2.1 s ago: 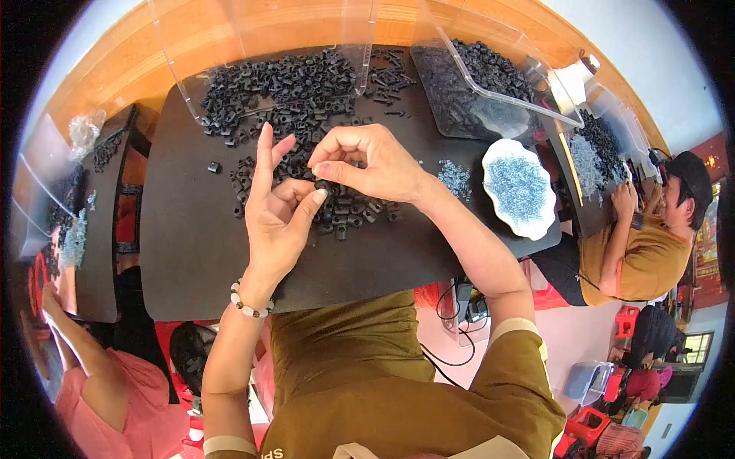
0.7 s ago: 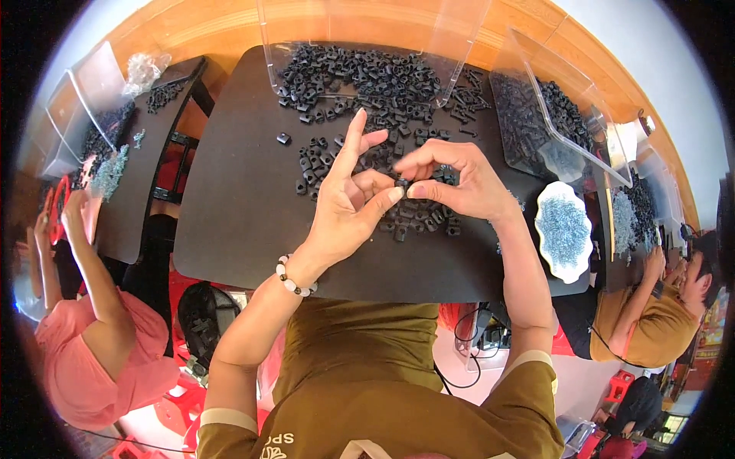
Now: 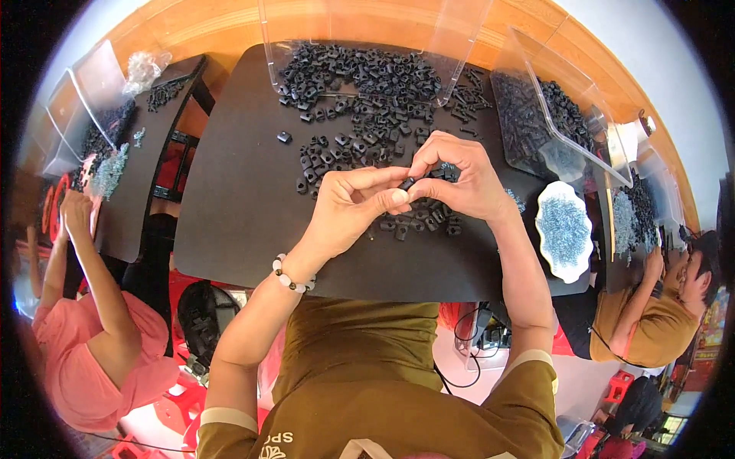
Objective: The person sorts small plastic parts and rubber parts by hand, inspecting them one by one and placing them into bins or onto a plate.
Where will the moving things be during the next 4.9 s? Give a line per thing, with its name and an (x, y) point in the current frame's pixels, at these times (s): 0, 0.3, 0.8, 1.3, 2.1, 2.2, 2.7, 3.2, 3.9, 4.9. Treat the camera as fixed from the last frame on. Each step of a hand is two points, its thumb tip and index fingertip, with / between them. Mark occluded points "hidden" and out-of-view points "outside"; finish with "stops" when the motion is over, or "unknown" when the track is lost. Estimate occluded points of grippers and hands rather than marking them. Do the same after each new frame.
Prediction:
small black plastic housing: (408, 184) (394, 168) (382, 158) (357, 143) (368, 149) (370, 151) (382, 159) (398, 171) (400, 179) (394, 187)
small black plastic plunger: hidden hidden hidden hidden hidden hidden (424, 154) (413, 156) (412, 174) hidden
left hand: (402, 194)/(408, 171) (394, 182)/(398, 161) (383, 172)/(382, 152) (360, 157)/(356, 136) (371, 163)/(369, 145) (372, 163)/(370, 145) (385, 171)/(384, 153) (396, 186)/(399, 161) (400, 193)/(403, 166) (387, 192)/(393, 180)
right hand: (409, 190)/(418, 174) (424, 166)/(428, 155) (446, 154)/(445, 148) (407, 176)/(404, 161) (422, 181)/(424, 170) (418, 187)/(420, 174) (427, 152)/(419, 150) (425, 146)/(409, 146) (421, 168)/(428, 176) (390, 183)/(409, 191)

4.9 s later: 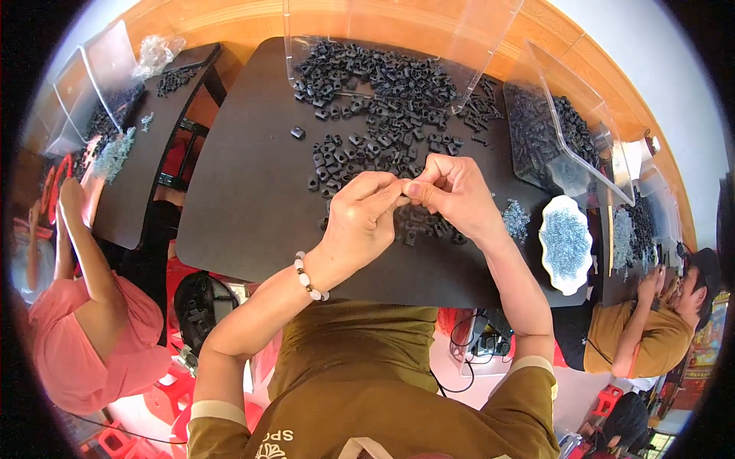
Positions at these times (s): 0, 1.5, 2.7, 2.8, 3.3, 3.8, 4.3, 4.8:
small black plastic housing: (407, 190) (423, 177) hidden hidden hidden hidden hidden hidden
small black plastic housing: hidden hidden (423, 171) (423, 171) (420, 171) (402, 172) stops
left hand: (398, 195)/(406, 184) (406, 193)/(415, 175) (400, 191)/(409, 176) (400, 191)/(409, 176) (405, 191)/(409, 174) (403, 180)/(405, 166) stops
right hand: (402, 187)/(421, 195) (427, 170)/(430, 181) (433, 174)/(432, 166) (433, 174)/(432, 165) (428, 173)/(432, 164) (413, 168)/(407, 174) (468, 174)/(468, 169) (461, 166)/(463, 164)

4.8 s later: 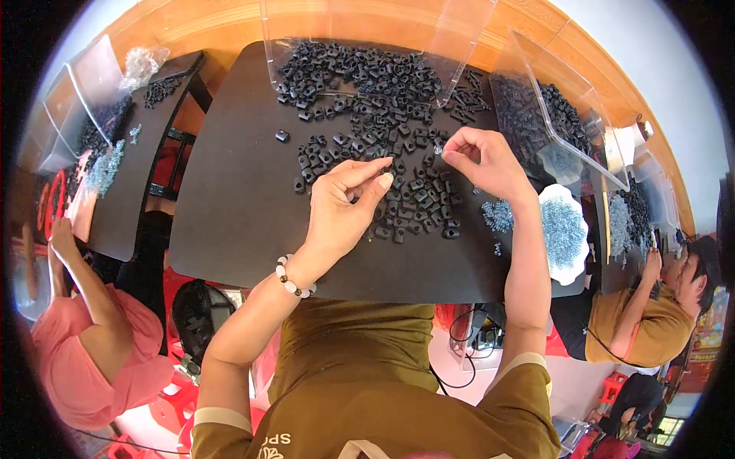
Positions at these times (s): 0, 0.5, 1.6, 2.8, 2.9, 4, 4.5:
small black plastic housing: (388, 169) (397, 179) (410, 199) (399, 178) (400, 179) (408, 189) (410, 189)
small bluish metal spring: (439, 149) (431, 159) (417, 198) hidden hidden hidden hidden
left hand: (387, 181)/(388, 163) (397, 191)/(397, 171) (403, 210)/(409, 191) (399, 190)/(397, 171) (399, 191)/(399, 172) (408, 201)/(409, 180) (408, 201)/(409, 182)
right hand: (449, 160)/(451, 157) (440, 163)/(444, 166) (423, 201)/(429, 201) (461, 134)/(461, 130) (462, 132)/(461, 128) (402, 118)/(401, 116) (361, 128)/(360, 121)

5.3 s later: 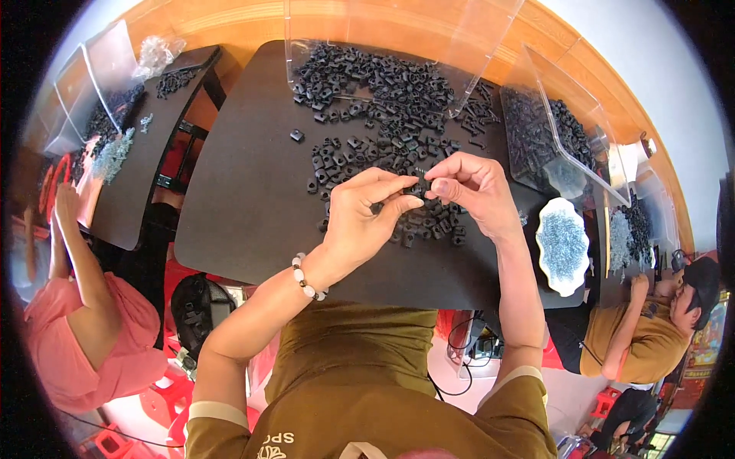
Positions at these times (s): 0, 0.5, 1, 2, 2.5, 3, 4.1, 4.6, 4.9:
small black plastic housing: (412, 189) (416, 195) (417, 201) (411, 202) (419, 192) (415, 199) (569, 123) hidden hidden
small black plastic plunger: (425, 184) (426, 193) (424, 200) hidden hidden hidden hidden hidden hidden
left hand: (412, 201)/(414, 180) (411, 205)/(415, 185) (409, 210)/(416, 190) (402, 208)/(410, 193) (412, 204)/(416, 182) (412, 208)/(417, 185) (404, 190)/(409, 180) (401, 189)/(407, 181) (405, 196)/(410, 185)
right hand: (434, 183)/(429, 179) (430, 188)/(433, 194) (423, 196)/(434, 200) (411, 195)/(421, 202) (434, 175)/(409, 192) (421, 185)/(397, 201) (570, 128)/(574, 128) (447, 164)/(447, 156) (445, 172)/(448, 163)

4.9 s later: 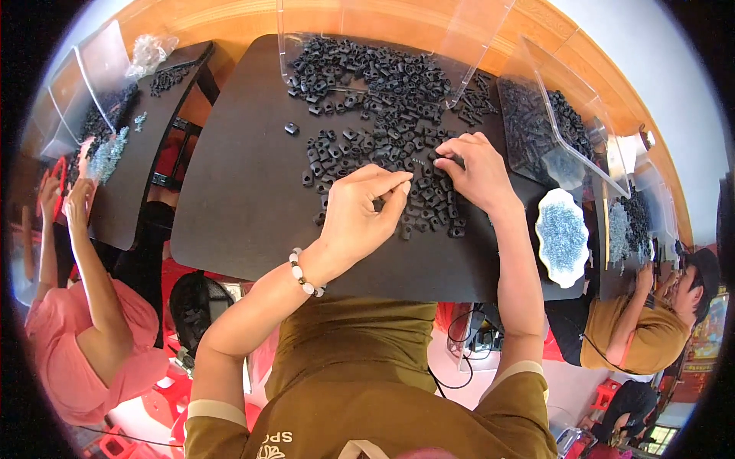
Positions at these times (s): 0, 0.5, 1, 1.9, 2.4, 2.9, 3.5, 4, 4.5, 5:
small black plastic housing: (435, 156) (414, 168) (415, 167) (409, 173) (412, 175) (410, 174) (380, 149) stops
left hand: (402, 188)/(407, 176) (409, 185)/(407, 162) (401, 182)/(406, 165) (405, 178)/(413, 165) (404, 180)/(411, 168) (402, 179)/(413, 168) (381, 160)/(380, 143) stops
right hand: (443, 163)/(445, 154) (429, 176)/(427, 162) (427, 160)/(428, 150) (430, 157)/(429, 154) (421, 168)/(421, 163) (420, 182)/(417, 168) (425, 198)/(422, 187) (394, 219)/(393, 205) (436, 173)/(432, 162) (408, 208)/(402, 196)

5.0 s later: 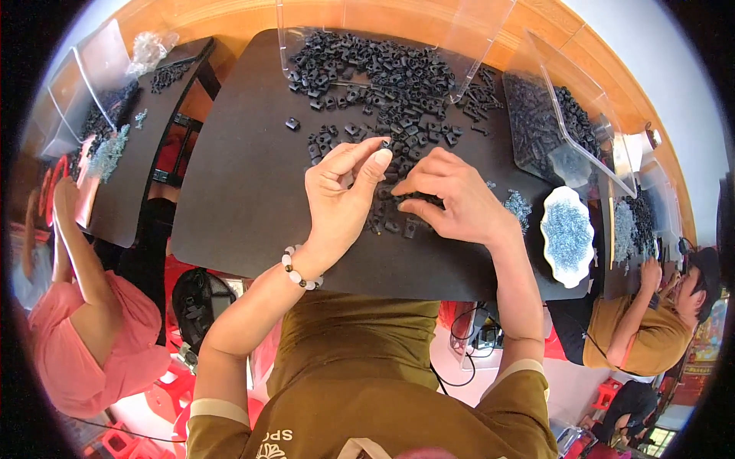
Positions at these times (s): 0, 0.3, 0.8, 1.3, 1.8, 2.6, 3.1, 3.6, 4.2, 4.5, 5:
small black plastic housing: (387, 145) (388, 145) (403, 158) (406, 161) (411, 164) (414, 177) (415, 184) (411, 188) (409, 182) (413, 175) (414, 175)
small black plastic plunger: hidden hidden hidden hidden (420, 125) (430, 174) (424, 180) (416, 186) (415, 181) (422, 174) (431, 171)
left hand: (388, 157)/(387, 141) (389, 158)/(388, 141) (403, 170)/(401, 153) (407, 174)/(406, 157) (412, 178)/(410, 158) (416, 191)/(418, 166) (408, 193)/(416, 172) (401, 198)/(411, 177) (401, 191)/(411, 171) (408, 185)/(411, 167) (411, 189)/(414, 168)
right hand: (411, 205)/(406, 192) (440, 164)/(436, 154) (424, 117)/(427, 114) (418, 120)/(424, 121) (422, 127)/(426, 126) (439, 167)/(434, 170) (425, 176)/(432, 185) (417, 183)/(431, 191) (417, 176)/(425, 184) (425, 178)/(425, 172) (436, 176)/(435, 165)

